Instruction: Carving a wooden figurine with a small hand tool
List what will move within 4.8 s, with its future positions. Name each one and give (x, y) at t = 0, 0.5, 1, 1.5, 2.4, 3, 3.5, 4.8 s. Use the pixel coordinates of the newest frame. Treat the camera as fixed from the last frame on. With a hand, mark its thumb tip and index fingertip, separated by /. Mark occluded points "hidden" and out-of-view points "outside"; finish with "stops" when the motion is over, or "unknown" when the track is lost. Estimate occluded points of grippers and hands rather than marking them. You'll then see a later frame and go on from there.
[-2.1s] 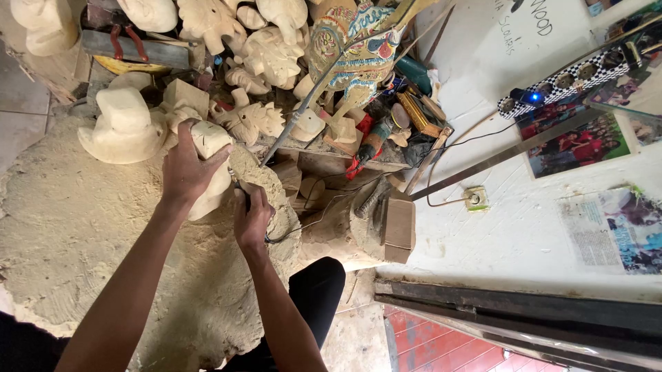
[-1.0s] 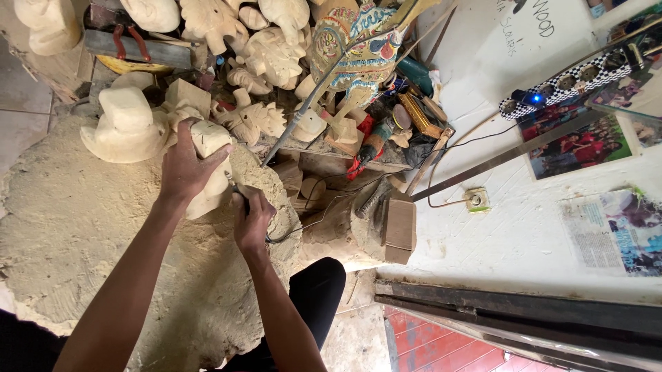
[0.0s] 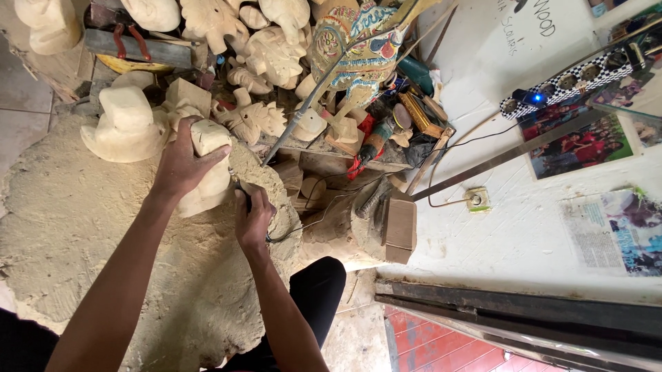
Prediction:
left hand: (229, 146)/(201, 118) (230, 148)/(203, 121) (229, 147)/(204, 120) (237, 148)/(211, 122) (234, 154)/(202, 125) (230, 154)/(211, 130) stops

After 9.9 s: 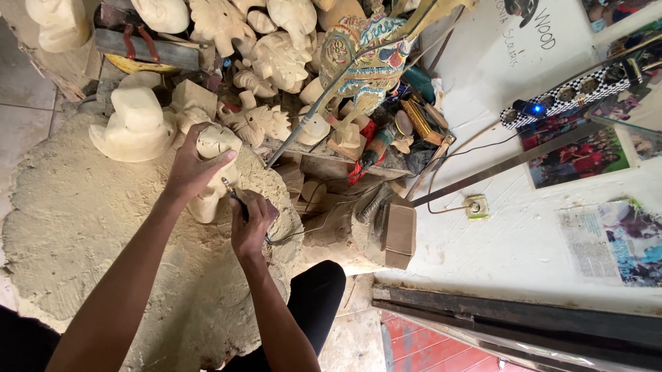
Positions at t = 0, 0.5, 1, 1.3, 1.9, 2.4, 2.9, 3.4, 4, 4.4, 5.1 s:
left hand: (234, 151)/(213, 127) (235, 152)/(214, 127) (235, 149)/(214, 126) (234, 151)/(215, 128) (230, 149)/(212, 129) (228, 149)/(210, 128) (229, 148)/(210, 127) (227, 148)/(209, 128) (222, 146)/(205, 125) (223, 148)/(208, 127) (225, 151)/(209, 128)

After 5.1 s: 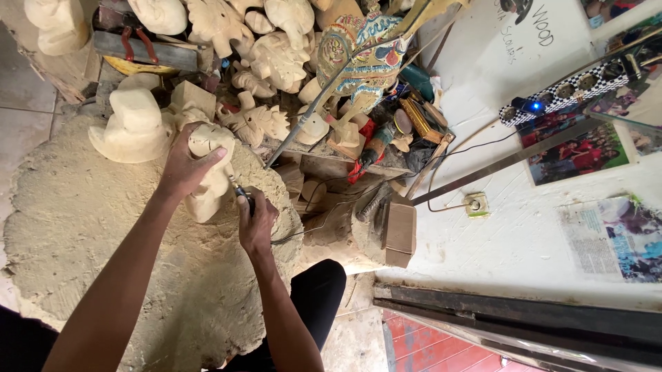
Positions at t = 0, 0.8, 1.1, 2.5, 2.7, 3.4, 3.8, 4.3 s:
small black corded rotary carving tool: (245, 197) (263, 190) (263, 188) (238, 200) stops
right hand: (237, 199)/(239, 192) (252, 197)/(265, 179) (252, 208)/(269, 180) (231, 202)/(233, 197) stops

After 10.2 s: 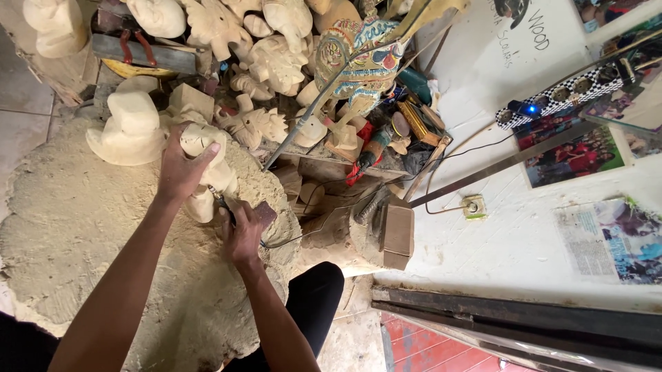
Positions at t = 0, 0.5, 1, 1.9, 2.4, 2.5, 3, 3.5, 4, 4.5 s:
left hand: (222, 141)/(200, 123) (218, 140)/(197, 124) (222, 140)/(199, 122) (220, 143)/(198, 124) (219, 145)/(198, 128) (221, 142)/(199, 125) (219, 141)/(199, 126) (217, 140)/(193, 125) (208, 147)/(175, 123) (215, 149)/(177, 118)

